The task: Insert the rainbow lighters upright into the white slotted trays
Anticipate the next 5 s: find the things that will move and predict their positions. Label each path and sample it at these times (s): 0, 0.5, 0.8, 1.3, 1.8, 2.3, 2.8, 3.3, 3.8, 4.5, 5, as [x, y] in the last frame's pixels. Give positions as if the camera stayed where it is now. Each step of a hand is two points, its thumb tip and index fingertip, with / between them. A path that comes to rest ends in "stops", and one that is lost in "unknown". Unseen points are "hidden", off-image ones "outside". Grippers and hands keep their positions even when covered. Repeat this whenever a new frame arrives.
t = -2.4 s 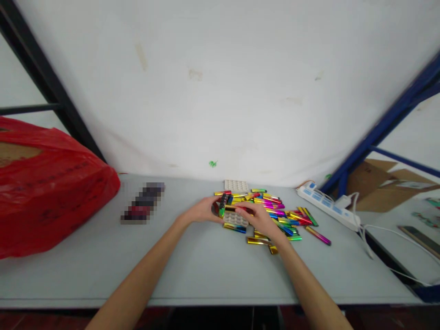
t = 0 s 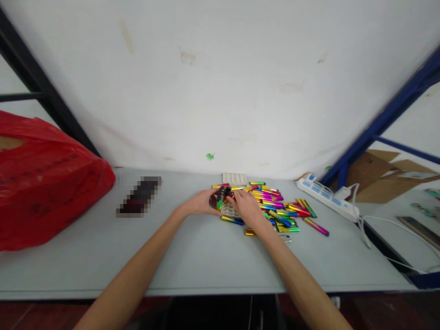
blue and gold lighter: [232, 219] [232, 219] [233, 220] [243, 197] [244, 186] [240, 197] [241, 198] [239, 193] [229, 195] [226, 197] [225, 198]
right hand: [227, 197]/[231, 197] [227, 204]/[232, 206] [236, 226]/[236, 220] [244, 196]/[244, 197] [244, 180]/[241, 181] [239, 185]/[240, 204] [242, 184]/[241, 205] [241, 187]/[232, 196] [229, 198]/[229, 198] [226, 201]/[226, 198] [244, 188]/[244, 192]

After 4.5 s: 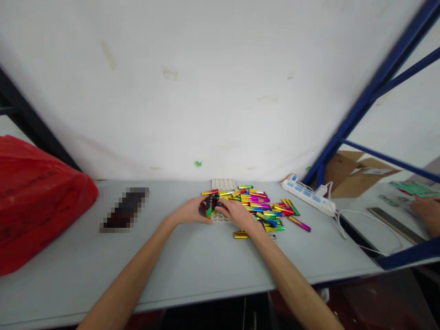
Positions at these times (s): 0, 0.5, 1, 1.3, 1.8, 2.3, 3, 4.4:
gold metallic lighter: hidden [228, 194] [228, 193] [228, 184] [231, 194] [232, 203] [223, 205] [213, 212]
right hand: [215, 207]/[215, 204] [232, 193]/[232, 197] [228, 195]/[227, 195] [228, 188]/[228, 184] [230, 191]/[230, 195] [222, 198]/[231, 210] [220, 202]/[222, 208] [228, 203]/[228, 199]

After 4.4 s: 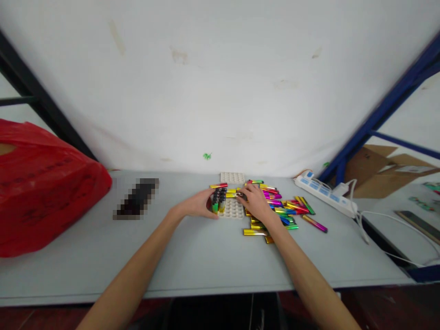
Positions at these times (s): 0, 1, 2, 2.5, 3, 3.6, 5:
silver and gold lighter: [235, 195] [242, 192] [234, 195] [227, 200] [219, 203] hidden hidden
right hand: [238, 197]/[237, 194] [243, 183]/[242, 185] [235, 190]/[232, 200] [226, 204]/[228, 204] [234, 193]/[234, 199] [225, 194]/[225, 190] unknown

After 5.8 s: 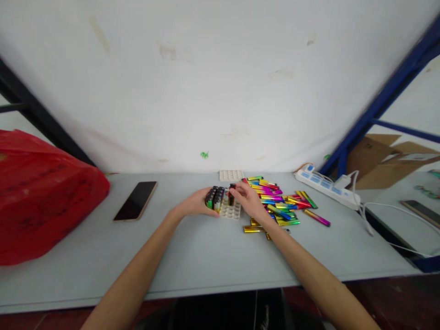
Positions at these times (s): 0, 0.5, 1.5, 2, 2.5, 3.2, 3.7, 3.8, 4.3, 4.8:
silver and gold lighter: hidden hidden [236, 192] [247, 180] [245, 193] [240, 194] [228, 198] stops
right hand: [230, 190]/[230, 190] [228, 195]/[227, 191] [233, 195]/[232, 192] [242, 180]/[245, 180] [240, 182]/[244, 199] [232, 189]/[234, 193] [225, 199]/[228, 196] [225, 198]/[229, 196] [227, 200]/[226, 187] [241, 187]/[239, 177]

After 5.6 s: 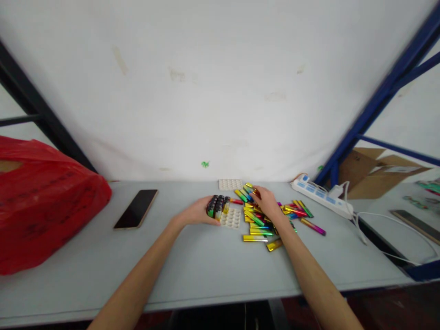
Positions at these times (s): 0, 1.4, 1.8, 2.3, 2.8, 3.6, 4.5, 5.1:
red and gold lighter: [256, 192] [247, 189] [245, 196] [243, 198] [242, 200] [231, 208] [229, 206] [226, 209]
right hand: [251, 193]/[251, 188] [249, 188]/[253, 191] [243, 191]/[243, 192] unknown

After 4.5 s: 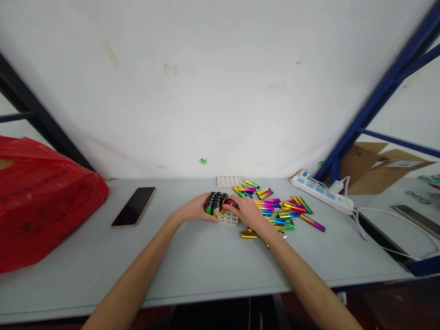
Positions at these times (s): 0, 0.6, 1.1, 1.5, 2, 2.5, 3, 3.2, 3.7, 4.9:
magenta and gold lighter: [247, 190] [247, 190] [249, 192] [249, 188] [241, 195] [240, 201] [234, 204] [231, 205] [228, 207] [224, 209]
right hand: [224, 207]/[227, 205] [230, 199]/[234, 199] [250, 192]/[248, 190] [251, 181]/[249, 186] [232, 193]/[239, 203] [232, 198]/[238, 207] [226, 204]/[231, 211] [223, 206]/[228, 212] [223, 210]/[227, 209] [253, 191]/[253, 187]

